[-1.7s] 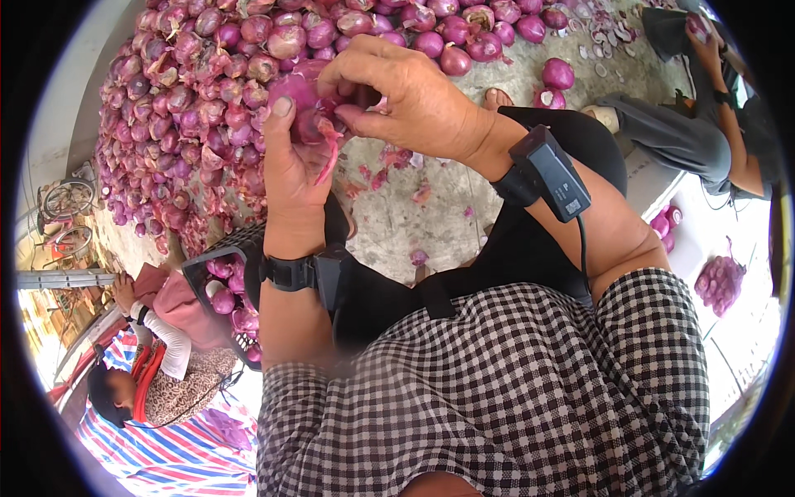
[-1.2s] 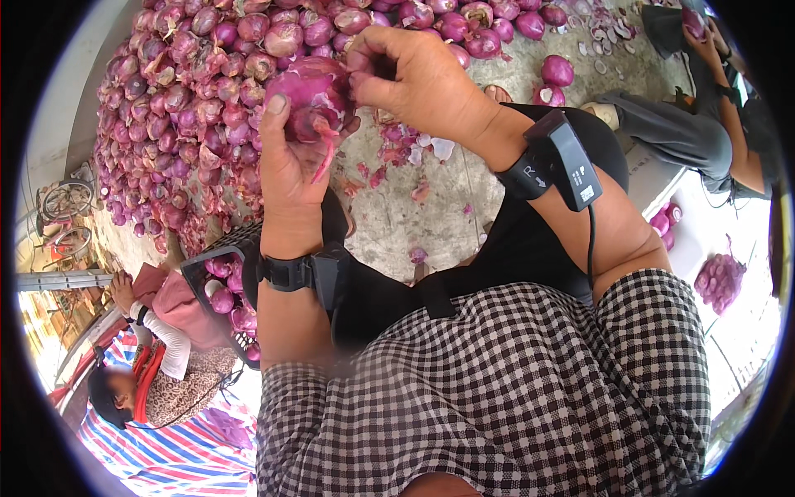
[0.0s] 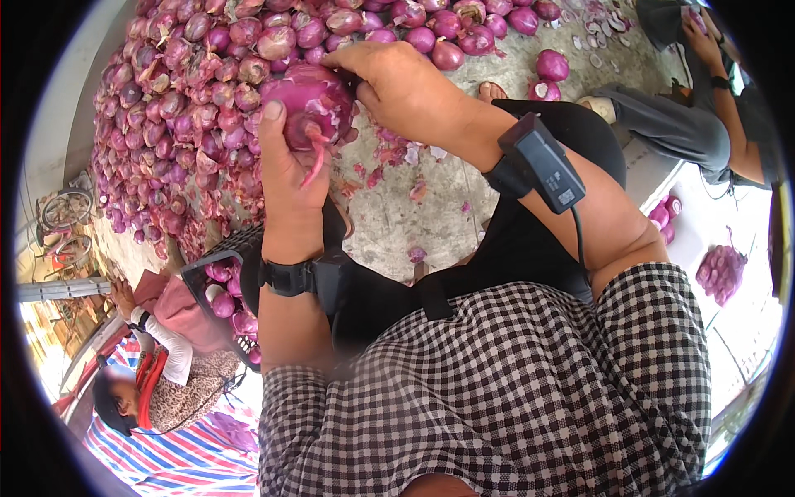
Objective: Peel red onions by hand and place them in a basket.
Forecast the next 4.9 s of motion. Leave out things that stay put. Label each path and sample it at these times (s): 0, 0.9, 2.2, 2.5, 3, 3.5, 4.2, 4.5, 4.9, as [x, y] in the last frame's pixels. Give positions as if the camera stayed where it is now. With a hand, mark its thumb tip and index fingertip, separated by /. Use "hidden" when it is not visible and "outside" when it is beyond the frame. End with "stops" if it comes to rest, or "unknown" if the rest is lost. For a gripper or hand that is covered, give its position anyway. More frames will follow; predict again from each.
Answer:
large red onion: [309, 106] [302, 104] [299, 103] [292, 108] [288, 103] [298, 105] [303, 106] [302, 106] [311, 106]
left hand: [276, 102]/[296, 89] [285, 107]/[297, 92] [260, 105]/[286, 85] [236, 109]/[281, 82] [236, 111]/[268, 87] [284, 107]/[283, 84] [289, 106]/[281, 87] [272, 103]/[284, 88] [273, 102]/[298, 84]
right hand: [357, 88]/[324, 55] [327, 109]/[339, 74] [343, 93]/[354, 77] [361, 66]/[370, 55] [329, 104]/[332, 83] [337, 104]/[328, 70] [344, 108]/[335, 77] [348, 107]/[342, 82] [354, 109]/[333, 66]

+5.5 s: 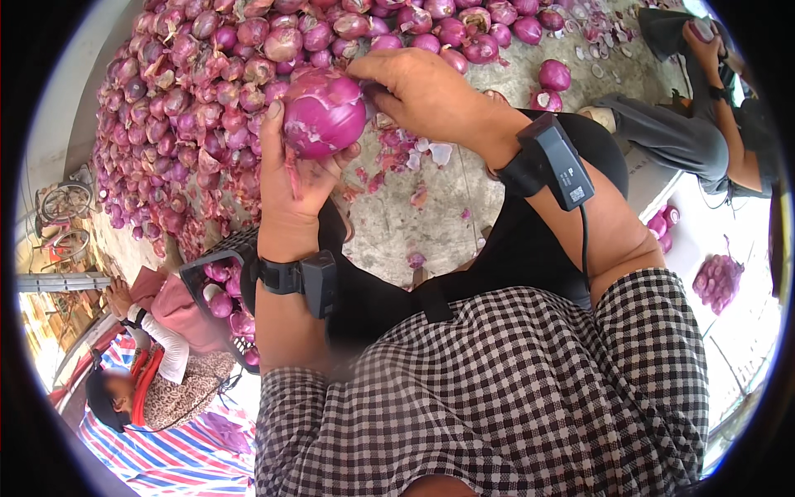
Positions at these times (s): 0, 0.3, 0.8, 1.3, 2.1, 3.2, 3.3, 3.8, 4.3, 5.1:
large red onion: [323, 113] [329, 116] [330, 117] [337, 115] [337, 120] [335, 123] [338, 125] [341, 134] stops
left hand: [269, 103]/[313, 90] [282, 101]/[328, 86] [311, 110]/[316, 89] [352, 128]/[318, 89] [354, 131]/[319, 94] [344, 140]/[318, 91] [358, 151]/[326, 92] [361, 158]/[333, 107] [363, 158]/[334, 108] [351, 156]/[326, 98]
right hand: [374, 94]/[346, 73] [382, 91]/[353, 76] [364, 109]/[352, 69] [363, 124]/[347, 71] [369, 124]/[338, 76] [356, 127]/[348, 73] [363, 136]/[351, 79] [373, 145]/[367, 107] [378, 136]/[363, 107] [375, 97]/[350, 86]

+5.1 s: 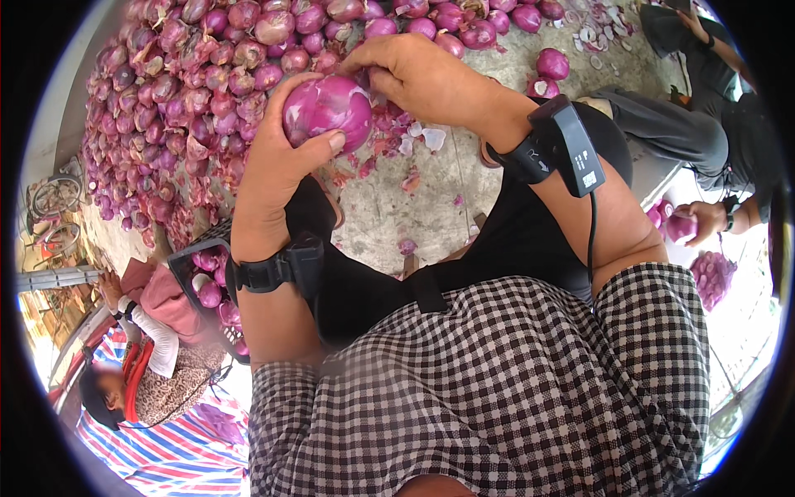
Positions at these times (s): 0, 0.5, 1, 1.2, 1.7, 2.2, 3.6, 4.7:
large red onion: [327, 114] [329, 113] [331, 114] [334, 111] [335, 111] [326, 114] [302, 98] [315, 126]
left hand: [342, 138]/[317, 78] [351, 139]/[325, 84] [349, 134]/[317, 75] [351, 132]/[320, 73] [354, 132]/[326, 73] [335, 138]/[314, 74] [243, 103]/[280, 69] [261, 108]/[318, 80]
right hand: [368, 77]/[343, 65] [356, 109]/[340, 77] [347, 107]/[330, 76] [346, 105]/[329, 74] [355, 101]/[331, 69] [358, 79]/[340, 62] [346, 80]/[344, 66] [358, 102]/[329, 71]

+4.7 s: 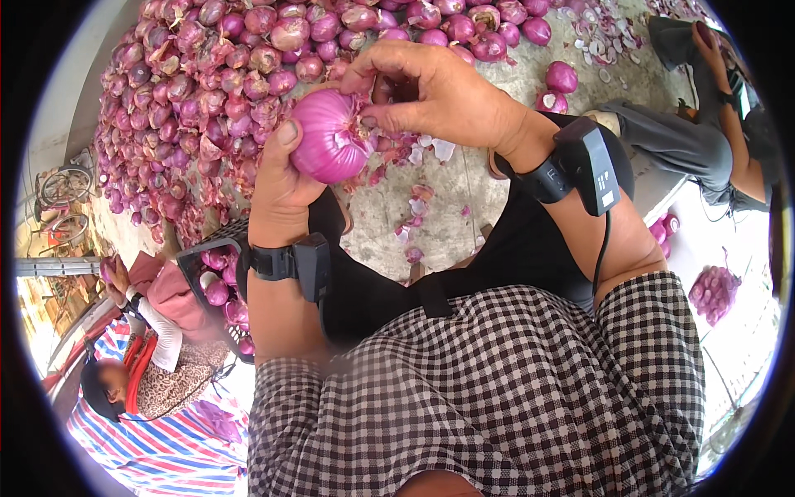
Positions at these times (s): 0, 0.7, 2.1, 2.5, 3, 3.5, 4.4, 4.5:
large red onion: [329, 135] [321, 110] [320, 105] [323, 110] [290, 106] [317, 115] [345, 124] [348, 128]
left hand: [278, 117]/[333, 90] [337, 107]/[313, 73] [311, 92]/[303, 65] [327, 103]/[310, 67] [233, 98]/[305, 69] [253, 94]/[323, 77] [295, 90]/[351, 90] [297, 91]/[354, 92]
right hand: [371, 115]/[344, 84] [398, 157]/[375, 153] [355, 113]/[362, 96] [360, 107]/[364, 95] [378, 108]/[368, 99] [358, 116]/[347, 70] [379, 104]/[369, 78] [380, 99]/[368, 76]

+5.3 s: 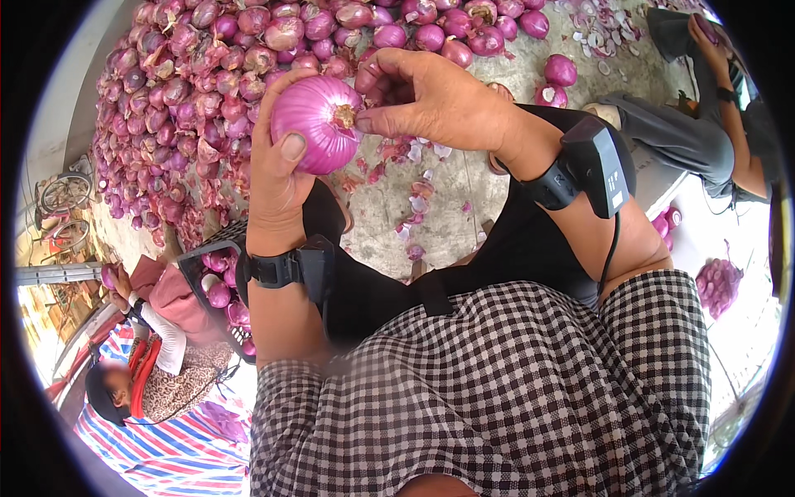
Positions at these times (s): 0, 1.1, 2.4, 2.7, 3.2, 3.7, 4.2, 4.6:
large red onion: [318, 124] [340, 92] [251, 334] [248, 325] [244, 309] stops
left hand: [298, 136]/[305, 69] [298, 113]/[305, 60] [237, 343]/[234, 325] [149, 349]/[139, 323] [231, 138]/[236, 131] [187, 196]/[189, 182] [199, 207]/[206, 188] [195, 231]/[202, 212]
right hand: [360, 125]/[366, 93] [368, 81]/[358, 74] [424, 258]/[416, 244] [412, 254]/[402, 244] [271, 47]/[272, 64] [403, 75]/[400, 78] [304, 173]/[302, 169] [287, 210]/[274, 207]

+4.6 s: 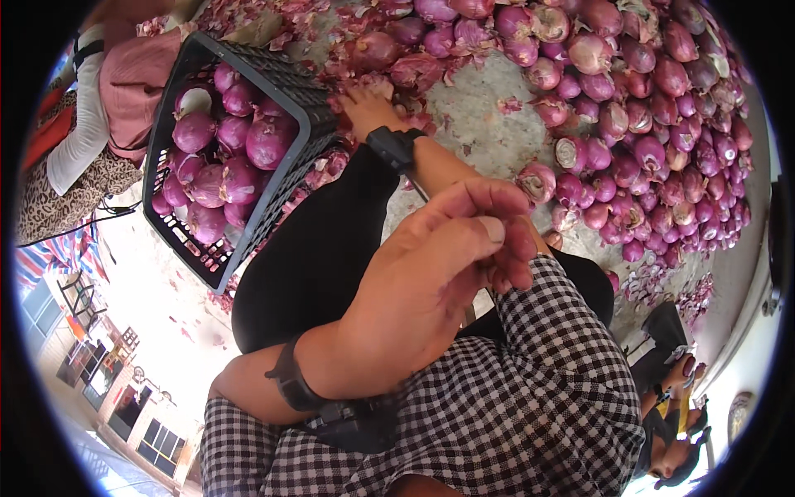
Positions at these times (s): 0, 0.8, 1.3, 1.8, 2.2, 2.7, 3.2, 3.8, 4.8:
red onion with pale papery skin: [376, 89] [368, 97] [365, 104] [429, 141] [524, 210] [600, 273] [604, 226] [609, 288] [623, 290]
left hand: [493, 226]/[520, 205] [476, 235]/[507, 215] [486, 254]/[517, 236] [490, 214]/[525, 190] [552, 161]/[564, 125] [624, 277]/[622, 232] [634, 190]/[629, 175] [641, 230]/[635, 213] [646, 269]/[642, 241]
right hand: [356, 116]/[345, 96] [367, 96]/[364, 82] [364, 122]/[367, 88] [421, 131]/[437, 113] [527, 229]/[540, 167] [571, 305]/[643, 238] [604, 284]/[657, 254] [588, 325]/[666, 284] [631, 309]/[663, 285]

